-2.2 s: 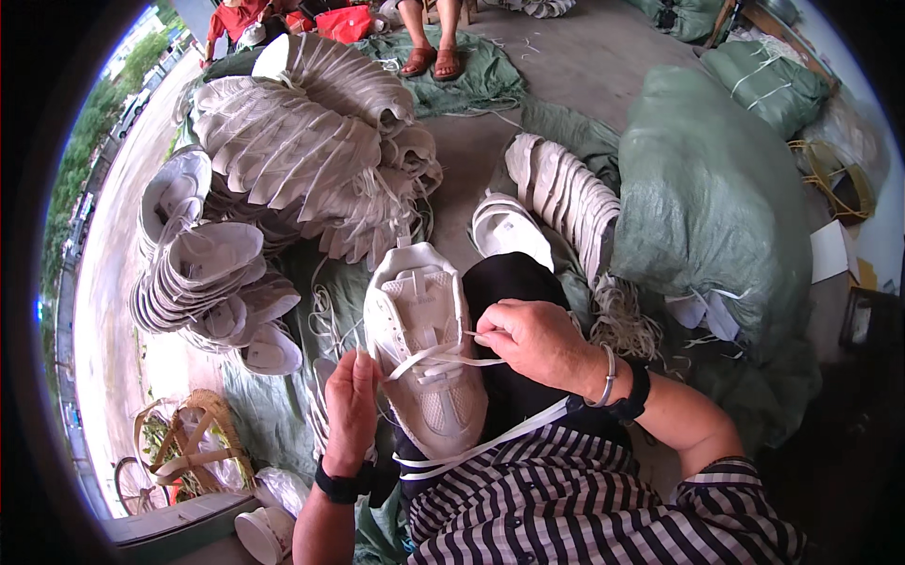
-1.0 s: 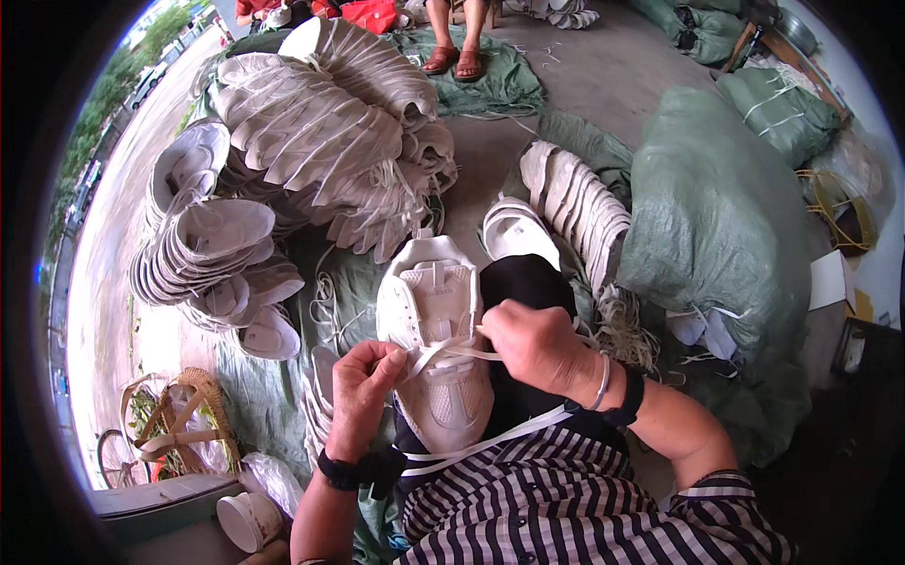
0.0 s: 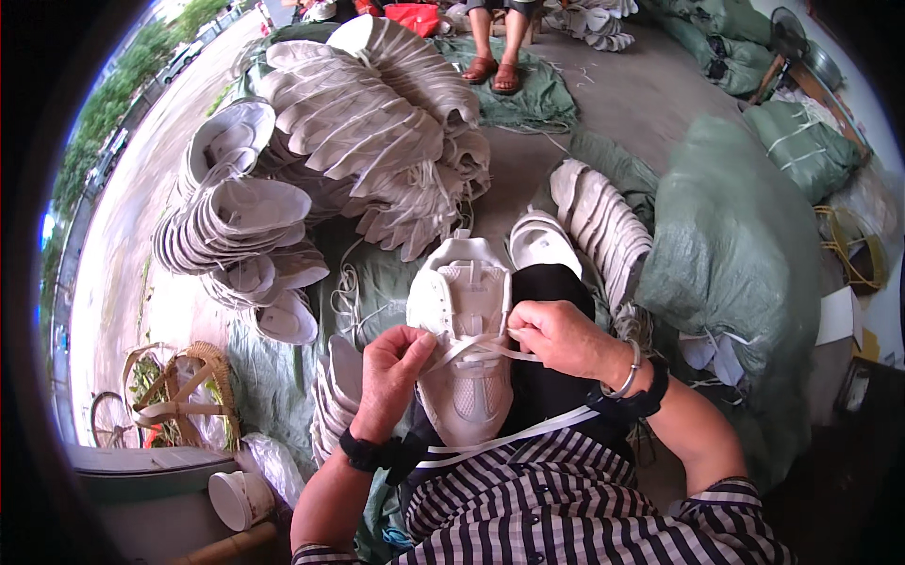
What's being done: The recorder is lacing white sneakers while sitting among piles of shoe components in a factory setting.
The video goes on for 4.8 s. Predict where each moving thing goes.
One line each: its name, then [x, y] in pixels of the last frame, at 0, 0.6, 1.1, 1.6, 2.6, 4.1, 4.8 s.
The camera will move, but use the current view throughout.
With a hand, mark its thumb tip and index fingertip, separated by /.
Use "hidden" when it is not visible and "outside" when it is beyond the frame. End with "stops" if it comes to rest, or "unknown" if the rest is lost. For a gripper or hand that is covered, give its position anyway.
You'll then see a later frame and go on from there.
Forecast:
left hand: [430, 337]/[433, 347] [448, 328]/[436, 327] [444, 323]/[462, 317] [463, 321]/[467, 312] [436, 327]/[448, 315] [533, 415]/[550, 400] [449, 323]/[448, 320]
right hand: [514, 326]/[515, 329] [521, 323]/[516, 322] [525, 322]/[519, 320] [510, 327]/[511, 320] [525, 294]/[517, 296] [495, 308]/[502, 305] [496, 321]/[499, 315]

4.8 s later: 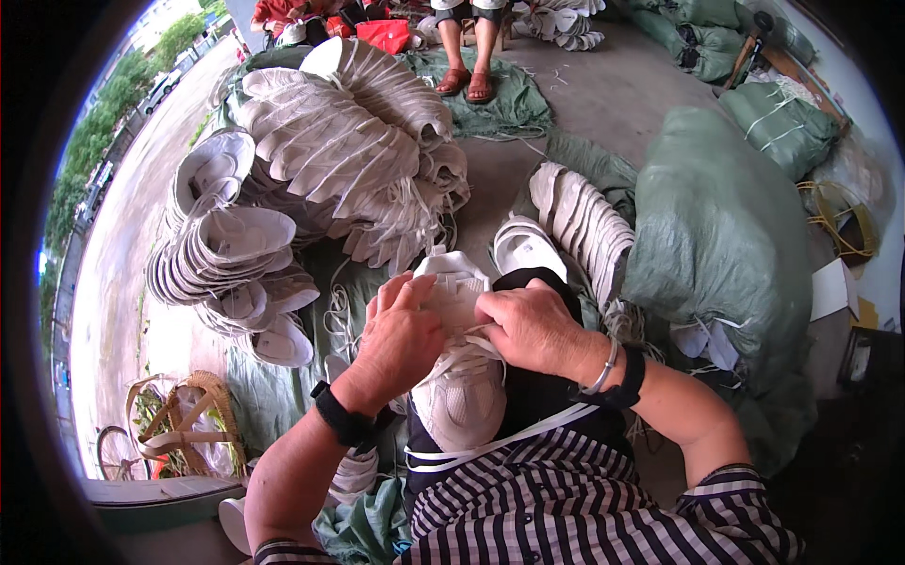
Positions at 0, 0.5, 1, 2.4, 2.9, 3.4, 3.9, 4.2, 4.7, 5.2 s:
flat white shoelace: [461, 353] [492, 348] [498, 352] [463, 349] stops
left hand: [439, 335]/[438, 332] [460, 342]/[454, 334] [441, 312]/[478, 331] [405, 351]/[398, 355] [339, 286]/[347, 277] [304, 307]/[311, 296] [359, 313]/[367, 309] [342, 317]/[347, 309] [296, 310]/[299, 303] [342, 348]/[344, 332]
right hand: [485, 329]/[487, 323] [476, 323]/[481, 323] [505, 332]/[518, 332] [499, 353]/[503, 347] [510, 338]/[526, 340] [525, 318]/[531, 317] [500, 349]/[497, 337] [498, 339]/[499, 336] [512, 336]/[513, 326] [631, 292]/[626, 267]

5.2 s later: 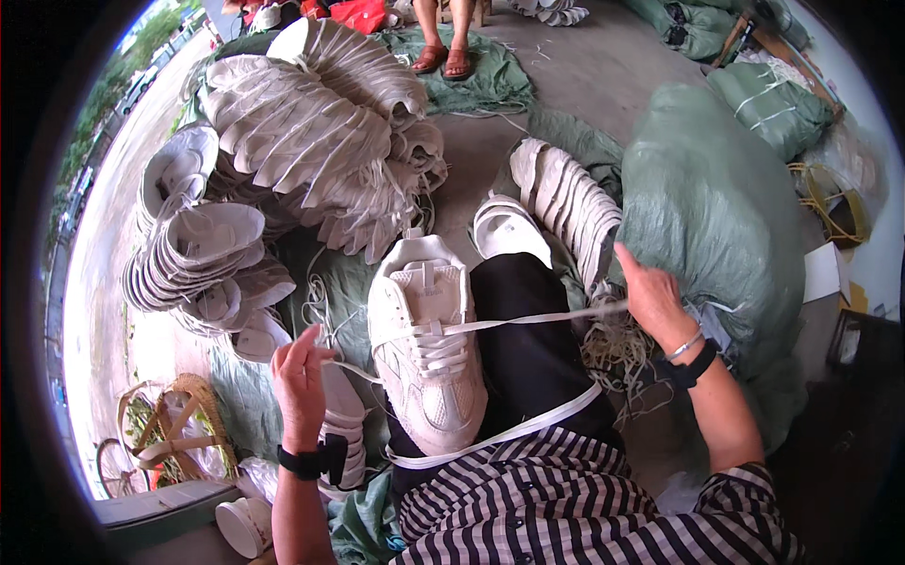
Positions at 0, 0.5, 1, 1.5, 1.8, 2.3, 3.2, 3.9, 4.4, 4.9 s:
flat white shoelace: [440, 338] [434, 345] [433, 342] [437, 339] [435, 340] [431, 360] [421, 364] [429, 327] [435, 331] [437, 334]
left hand: [317, 349]/[318, 332] [383, 353]/[389, 352] [391, 340]/[396, 349] [400, 335]/[397, 346] [389, 338]/[381, 338] [386, 352]/[388, 341] [388, 311]/[405, 310] [313, 292]/[331, 290] [267, 311]/[288, 301] [198, 307]/[205, 293]
right hand: [619, 278]/[612, 251] [484, 326]/[487, 324] [479, 328]/[483, 323] [491, 324]/[485, 321] [476, 322]/[470, 311] [459, 318]/[465, 315] [404, 342]/[410, 339] [672, 127]/[658, 124] [618, 195]/[613, 194] [631, 208]/[629, 213]

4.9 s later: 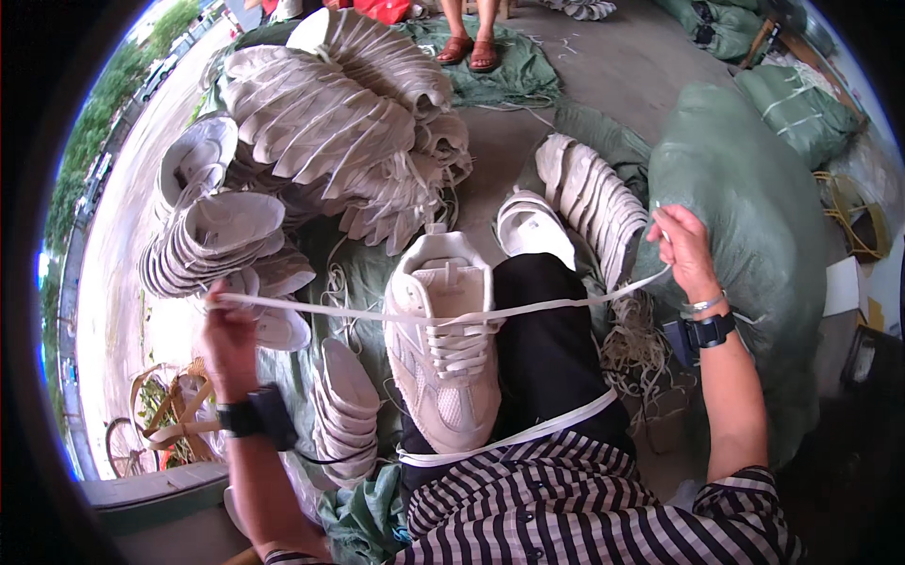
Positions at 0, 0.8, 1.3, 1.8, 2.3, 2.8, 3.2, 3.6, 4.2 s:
left hand: [212, 295]/[220, 281] [165, 296]/[175, 270] [151, 310]/[158, 290] [137, 289]/[139, 272] [167, 343]/[172, 336] [442, 327]/[443, 313] [378, 299]/[389, 304] [370, 314]/[383, 307] [412, 326]/[413, 338]
right hand: [658, 212]/[655, 216] [490, 331]/[486, 323] [494, 334]/[506, 331] [499, 340]/[502, 331] [664, 311]/[665, 312] [562, 296]/[552, 282] [503, 309]/[510, 305] [500, 313]/[496, 309] [498, 307]/[486, 295]

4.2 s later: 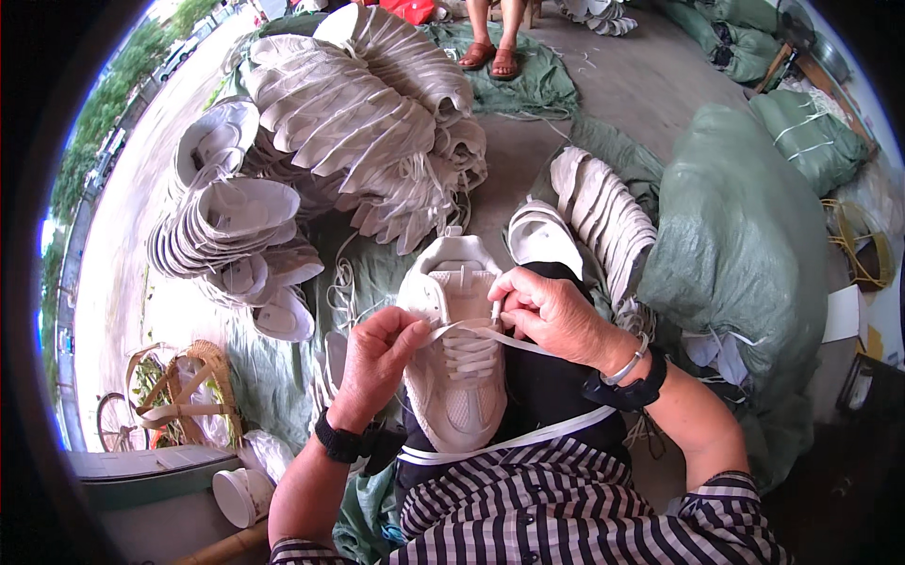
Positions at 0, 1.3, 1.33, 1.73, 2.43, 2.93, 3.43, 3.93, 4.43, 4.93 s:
white sneaker upper: [454, 345] [457, 324] [458, 319] [459, 340] [462, 294] [480, 291] [453, 333] stops
flat white shoelace: [467, 336] [479, 318] [481, 311] [462, 346] [472, 281] [488, 275] [459, 317] [463, 319] [461, 320] [461, 327]
left hand: [423, 325]/[423, 337] [416, 327]/[427, 311] [415, 325]/[424, 311] [419, 327]/[416, 310] [435, 266]/[442, 224] [327, 220]/[350, 236] [281, 282]/[291, 272] [356, 291]/[369, 289] [402, 316]/[405, 322] [415, 317]/[416, 322]
right hand: [509, 312]/[498, 300] [512, 153]/[509, 167] [552, 88]/[543, 99] [440, 311]/[442, 307] [583, 16]/[541, 11] [676, 78]/[643, 67] [517, 281]/[511, 277] [506, 300]/[517, 300] [499, 305]/[494, 291] [487, 301]/[489, 296]

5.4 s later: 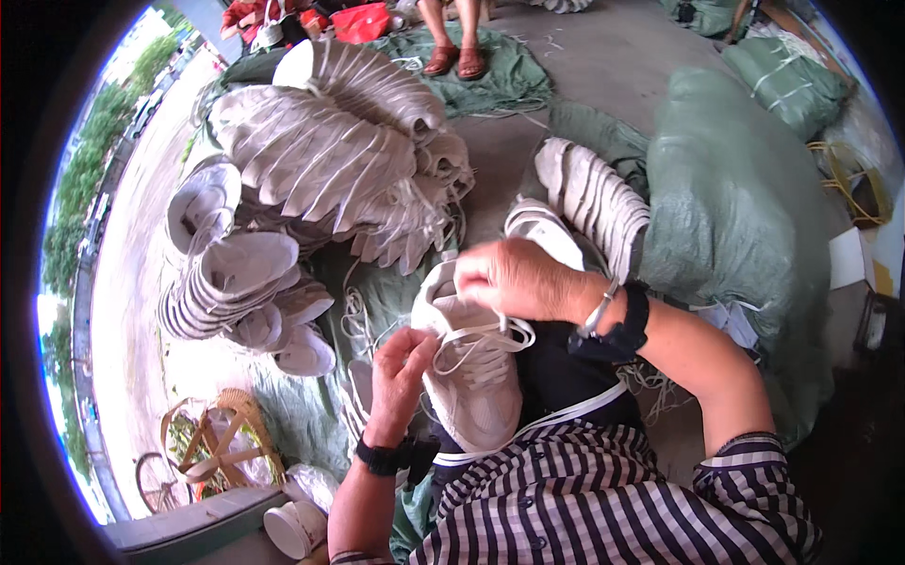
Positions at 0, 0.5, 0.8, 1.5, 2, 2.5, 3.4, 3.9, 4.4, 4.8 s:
white sneaker upper: [467, 356] [468, 358] [467, 357] [466, 353] [468, 354] [465, 355] [460, 361] [366, 389] [311, 341] hidden
flat white shoelace: [475, 342] [477, 354] [478, 359] [479, 337] [477, 339] [475, 346] [461, 342] [325, 368] [287, 361] hidden
white sneaker upper: hidden hidden hidden hidden hidden hidden hidden [472, 384] [489, 354] [449, 354]
left hand: [432, 340]/[435, 347] [437, 343]/[436, 348] [436, 337]/[431, 339] [433, 344]/[437, 347] [445, 355]/[440, 345] [441, 364]/[433, 370] [410, 299]/[423, 295] [327, 324]/[351, 306] [303, 376]/[320, 349] [394, 308]/[412, 306]
right hand: [470, 286]/[474, 285] [459, 331]/[450, 330] [463, 330]/[447, 324] [550, 253]/[559, 249] [511, 336]/[521, 343] [518, 350]/[533, 362] outside [518, 291]/[504, 274] [500, 274]/[474, 245] [440, 259]/[430, 240]

